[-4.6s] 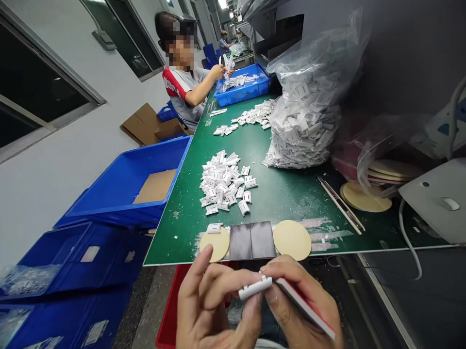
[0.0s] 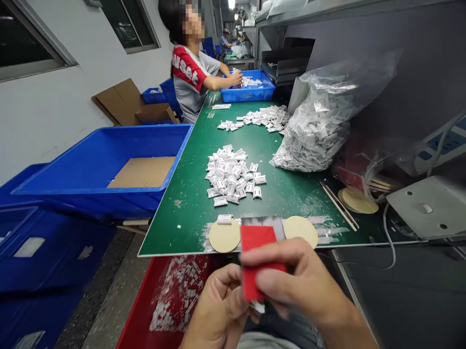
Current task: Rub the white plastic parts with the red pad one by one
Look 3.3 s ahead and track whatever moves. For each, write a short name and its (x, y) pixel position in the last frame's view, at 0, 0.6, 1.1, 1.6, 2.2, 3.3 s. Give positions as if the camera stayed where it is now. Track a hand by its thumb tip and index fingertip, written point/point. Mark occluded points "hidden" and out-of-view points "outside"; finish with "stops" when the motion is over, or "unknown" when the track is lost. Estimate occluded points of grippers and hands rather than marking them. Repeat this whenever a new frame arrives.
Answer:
red sanding pad: (261, 260) (288, 250) (275, 268) (263, 245) (276, 243) (303, 252)
white plastic part: (258, 306) (243, 285) (249, 297) (249, 288) (237, 282) (257, 267)
left hand: (246, 285)/(249, 278) (246, 291)/(240, 272) (240, 301)/(246, 295) (237, 298)/(243, 296) (234, 284)/(225, 263) (256, 261)/(256, 253)
right hand: (252, 240)/(244, 230) (294, 252)/(276, 242) (260, 260)/(259, 255) (252, 255)/(250, 254) (281, 240)/(261, 235) (301, 262)/(274, 246)

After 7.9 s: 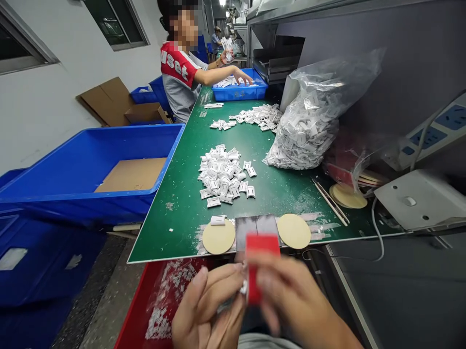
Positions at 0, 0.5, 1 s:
red sanding pad: (262, 267) (292, 241) (277, 251)
white plastic part: (244, 286) (216, 264) (242, 275)
left hand: (252, 287)/(200, 265) (215, 267)/(209, 243) (243, 267)/(248, 261)
right hand: (280, 225)/(264, 214) (281, 251)/(267, 231) (279, 284)/(257, 250)

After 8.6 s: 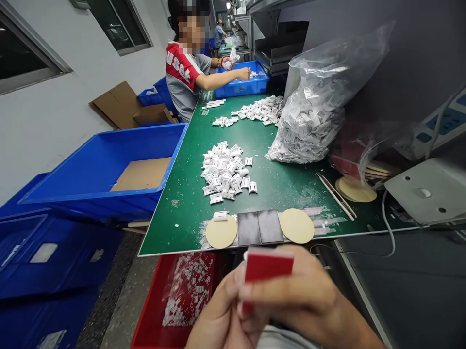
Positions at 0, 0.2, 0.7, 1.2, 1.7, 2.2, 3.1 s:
red sanding pad: hidden (307, 225) (300, 272) (263, 278) (281, 222) (253, 341) (284, 265)
white plastic part: (245, 258) (247, 271) (242, 284) (244, 291) (246, 298) (243, 268) (232, 272)
left hand: (241, 269)/(248, 279) (241, 266)/(246, 270) (251, 278)/(243, 287) (249, 304)/(250, 300) (246, 307)/(243, 306) (240, 273)/(214, 272) (237, 279)/(222, 273)

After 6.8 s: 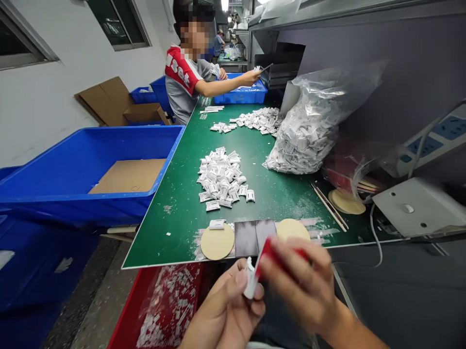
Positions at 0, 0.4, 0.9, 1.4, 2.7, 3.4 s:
red sanding pad: (275, 262) (287, 325) (283, 252) (304, 260) (292, 255) (301, 258)
white plastic part: (250, 279) (260, 289) (266, 311) (252, 287) (246, 300) (243, 286)
left hand: (246, 270)/(248, 270) (255, 289)/(253, 282) (256, 310)/(254, 304) (250, 284)/(241, 279) (235, 318)/(230, 321) (244, 286)/(230, 271)
right hand: (282, 284)/(257, 274) (297, 283)/(274, 278) (302, 282)/(285, 241) (336, 266)/(290, 248) (288, 264)/(270, 242) (328, 250)/(292, 231)

